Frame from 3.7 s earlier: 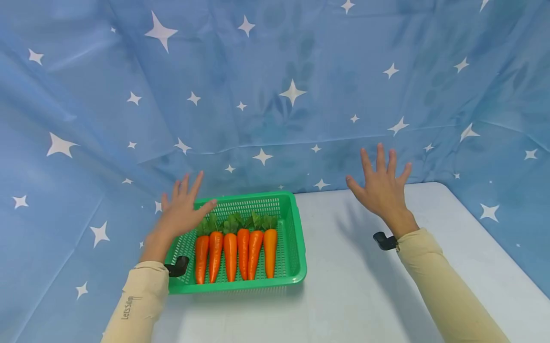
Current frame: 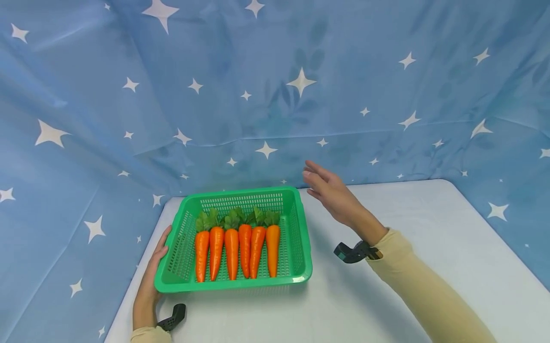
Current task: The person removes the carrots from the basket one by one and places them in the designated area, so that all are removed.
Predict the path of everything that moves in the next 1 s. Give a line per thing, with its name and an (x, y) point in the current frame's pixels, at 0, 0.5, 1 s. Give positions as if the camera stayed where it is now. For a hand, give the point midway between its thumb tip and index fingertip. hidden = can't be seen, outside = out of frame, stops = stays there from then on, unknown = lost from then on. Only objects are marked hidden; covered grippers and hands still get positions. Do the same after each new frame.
right hand: (310, 168) (291, 176) (280, 183)

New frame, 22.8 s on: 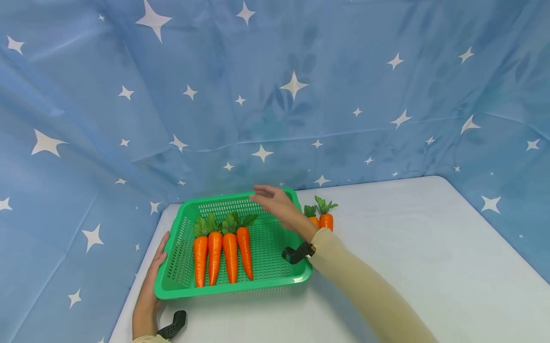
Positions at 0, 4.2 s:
right hand: (255, 192) (238, 231)

